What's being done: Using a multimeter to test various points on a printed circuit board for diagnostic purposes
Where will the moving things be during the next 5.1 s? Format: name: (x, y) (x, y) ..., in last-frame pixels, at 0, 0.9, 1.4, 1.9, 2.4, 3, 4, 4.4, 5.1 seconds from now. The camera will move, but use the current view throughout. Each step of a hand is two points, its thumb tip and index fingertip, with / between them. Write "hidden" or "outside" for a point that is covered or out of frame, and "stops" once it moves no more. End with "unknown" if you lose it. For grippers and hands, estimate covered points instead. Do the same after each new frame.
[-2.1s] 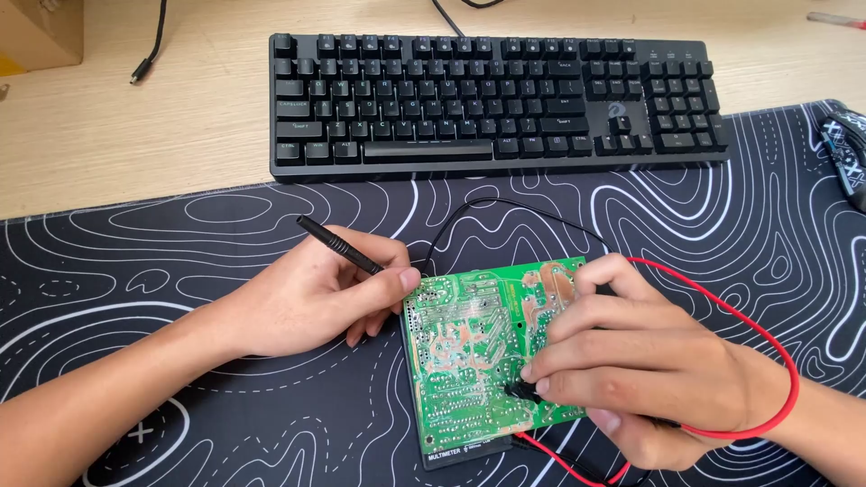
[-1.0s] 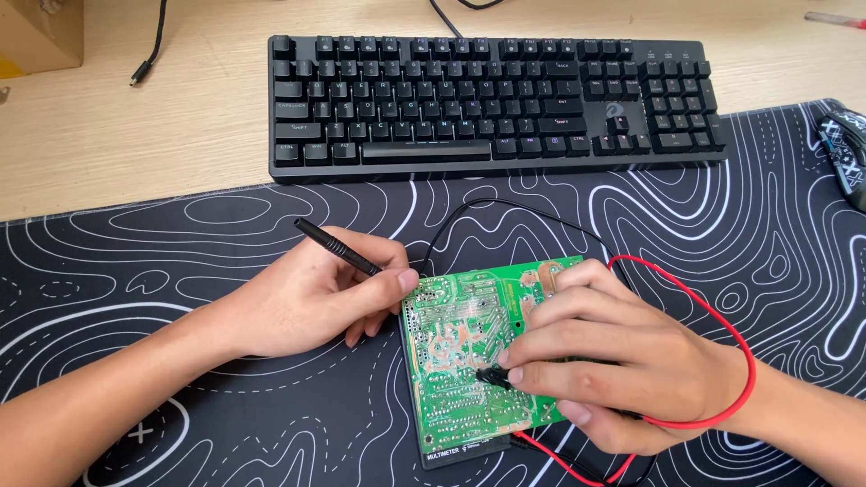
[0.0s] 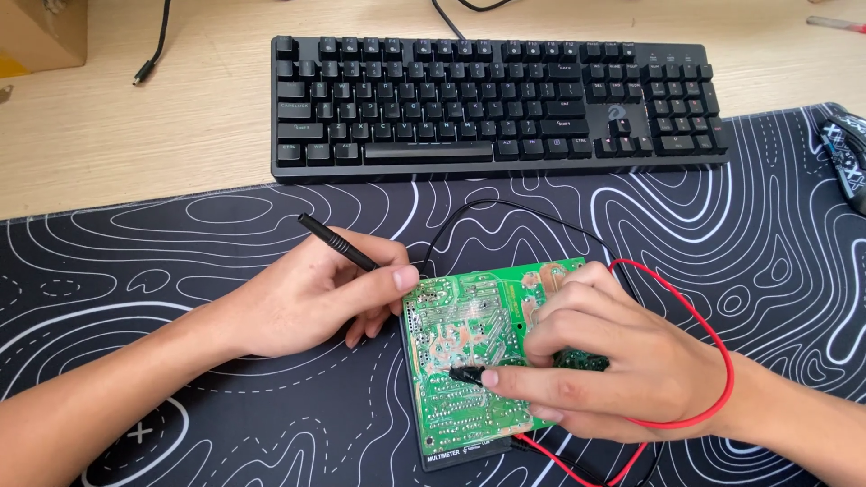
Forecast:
black multimeter probe: (349, 250) (349, 251) (357, 238) (343, 237) (346, 229) (335, 214) (353, 233) stops
red multimeter probe: (534, 387) (529, 363) (559, 345) (631, 323) (663, 269) (650, 302) (619, 264) (591, 280) (583, 281)
green printed circuit board: (505, 352) (505, 352) (505, 352) (503, 337) (501, 335) (479, 351) (506, 335) stops
left hand: (418, 273)/(387, 318) (410, 273)/(388, 319) (398, 240)/(380, 316) (382, 246)/(377, 299) (404, 249)/(382, 314) (392, 242)/(359, 296) (417, 252)/(385, 316) (413, 254)/(389, 309) (414, 255)/(387, 309)
right hand: (536, 408)/(488, 382) (546, 372)/(493, 350) (564, 353)/(524, 343) (631, 315)/(606, 321) (669, 227)/(641, 257) (654, 266)/(631, 294) (598, 271)/(588, 266) (573, 285)/(548, 276) (561, 290)/(536, 271)

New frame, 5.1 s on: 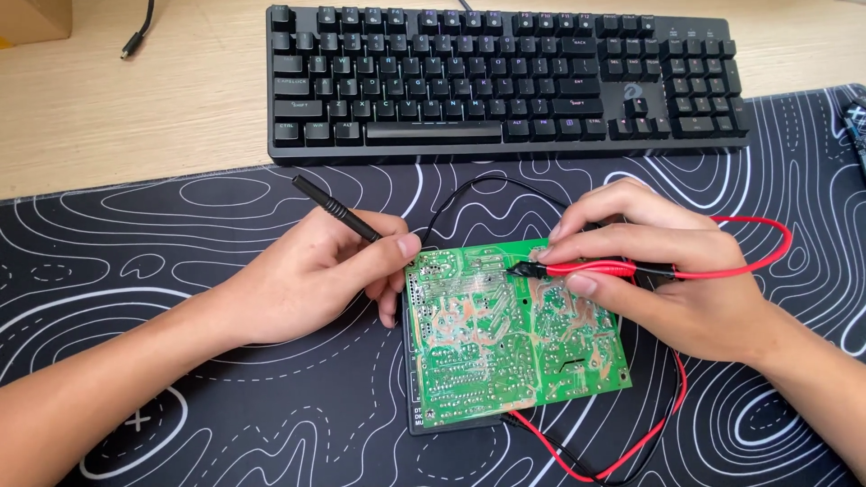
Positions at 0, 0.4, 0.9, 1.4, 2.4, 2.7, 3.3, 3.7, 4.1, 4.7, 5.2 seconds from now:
red multimeter probe: (595, 269) (597, 270) (599, 263) (598, 265) (589, 284) (589, 286) (594, 290) (594, 295) (596, 301) (595, 314) (597, 320)
right hand: (571, 278)/(546, 258) (574, 278)/(551, 263) (577, 269)/(552, 257) (576, 271)/(551, 256) (578, 287)/(548, 269) (576, 290)/(548, 278) (580, 292)/(553, 282) (583, 298)/(554, 289) (571, 306)/(555, 293) (570, 314)/(555, 306) (571, 320)/(552, 312)

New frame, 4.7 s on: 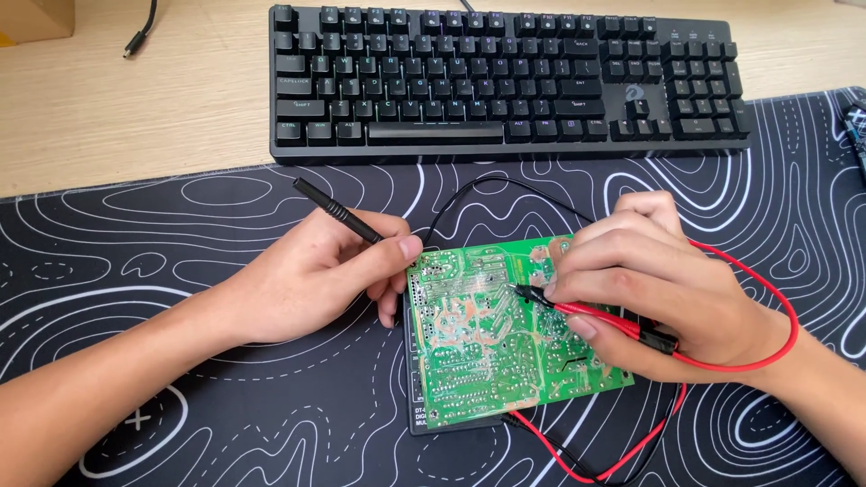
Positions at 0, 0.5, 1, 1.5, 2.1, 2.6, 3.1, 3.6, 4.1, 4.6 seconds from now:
black multimeter probe: (350, 221) (352, 221) (351, 220) (350, 220) (352, 221) (353, 218) (355, 216) (357, 219) (344, 195) (345, 194)
red multimeter probe: (597, 315) (599, 322) (600, 331) (591, 336) (575, 332) (568, 335) (580, 330) (590, 343) (638, 313) (630, 315)
green printed circuit board: (516, 326) (516, 326) (516, 326) (516, 326) (516, 326) (516, 326) (516, 326) (518, 326) (505, 309) (505, 309)
left hand: (420, 242)/(395, 297) (420, 242)/(393, 299) (420, 242)/(393, 298) (420, 242)/(393, 299) (420, 242)/(391, 297) (421, 241)/(392, 296) (421, 239)/(391, 304) (425, 243)/(385, 308) (407, 218)/(390, 292) (408, 217)/(384, 294)
right hand: (572, 316)/(557, 307) (573, 322)/(554, 313) (573, 334)/(558, 323) (565, 337)/(546, 324) (555, 339)/(532, 323) (546, 347)/(525, 324) (561, 346)/(542, 331) (564, 357)/(543, 344) (596, 312)/(588, 317) (591, 325)/(580, 323)

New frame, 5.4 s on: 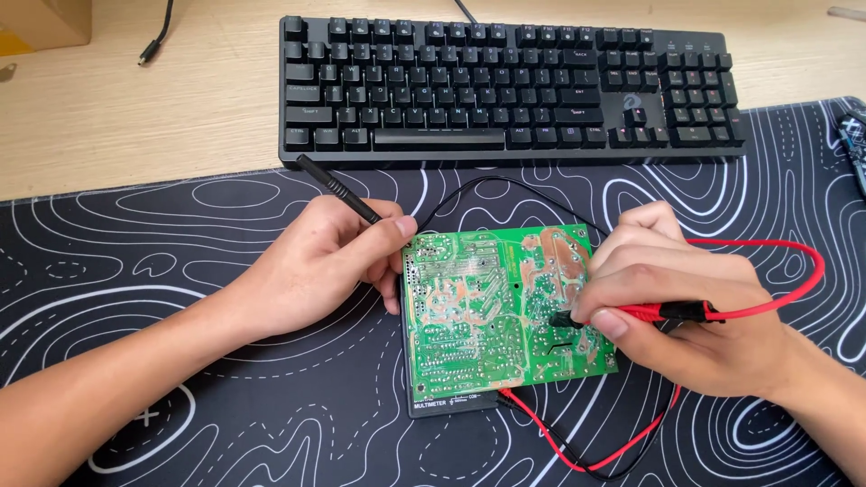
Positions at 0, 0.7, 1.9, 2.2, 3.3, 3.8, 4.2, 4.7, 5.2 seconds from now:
red multimeter probe: (632, 313) (640, 294) (641, 271) (642, 264) (643, 212) (642, 193) (638, 199) (629, 206) (634, 211)
right hand: (598, 318)/(581, 321) (602, 298)/(587, 306) (609, 273)/(592, 285) (612, 264)/(594, 281) (621, 211)/(591, 202) (628, 193)/(600, 206) (621, 202)/(593, 211) (615, 205)/(582, 211) (615, 213)/(595, 229)

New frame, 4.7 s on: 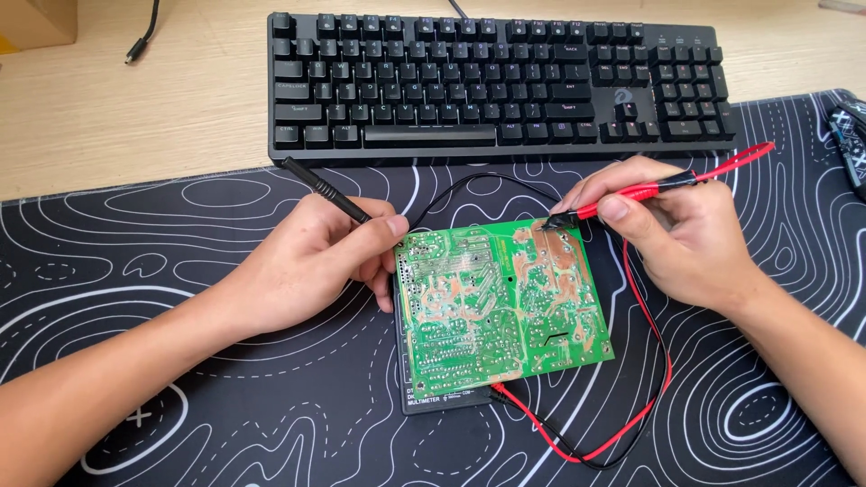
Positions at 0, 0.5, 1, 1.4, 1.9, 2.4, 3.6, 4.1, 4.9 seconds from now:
red multimeter probe: (620, 199) (624, 204) (623, 205) (621, 210) (617, 216) (615, 222) (608, 241) (606, 246) (607, 235)
right hand: (606, 198)/(574, 205) (606, 206)/(587, 223) (605, 208)/(587, 226) (603, 212)/(583, 232) (603, 219)/(576, 234) (593, 226)/(571, 235) (584, 242)/(561, 253) (580, 249)/(558, 262) (584, 238)/(559, 243)

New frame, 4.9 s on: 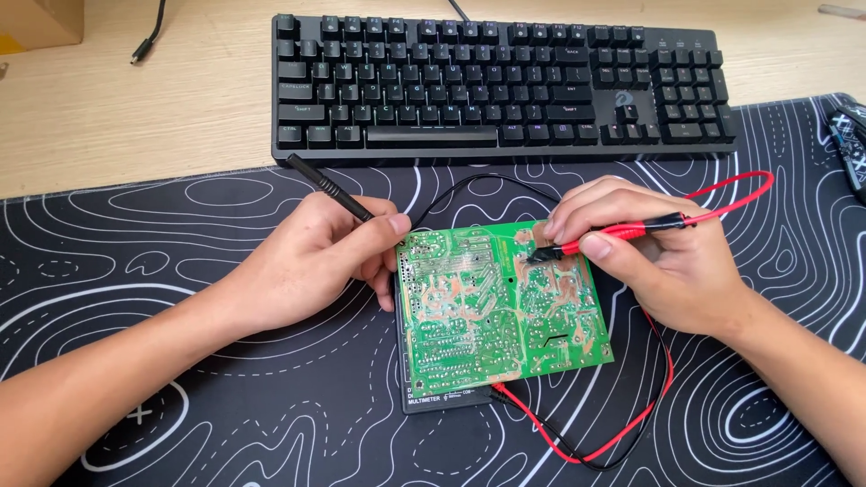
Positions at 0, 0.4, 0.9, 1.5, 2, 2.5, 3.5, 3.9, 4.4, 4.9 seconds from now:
red multimeter probe: (608, 235) (606, 242) (602, 249) (592, 254) (577, 269) (568, 275) (545, 274) (547, 284) (540, 291) (539, 288)
left hand: (407, 220)/(381, 290) (407, 220)/(378, 291) (407, 220)/(381, 286) (407, 220)/(386, 284) (407, 220)/(382, 284) (407, 219)/(381, 285) (415, 224)/(389, 278) (412, 221)/(387, 275) (409, 222)/(382, 270) (407, 215)/(382, 286)
right hand: (584, 238)/(559, 244) (582, 248)/(557, 254) (577, 253)/(555, 259) (569, 263)/(558, 250) (562, 278)/(537, 264) (553, 287)/(527, 267) (517, 282)/(500, 279) (523, 287)/(505, 280) (517, 295)/(499, 290) (515, 290)/(496, 283)

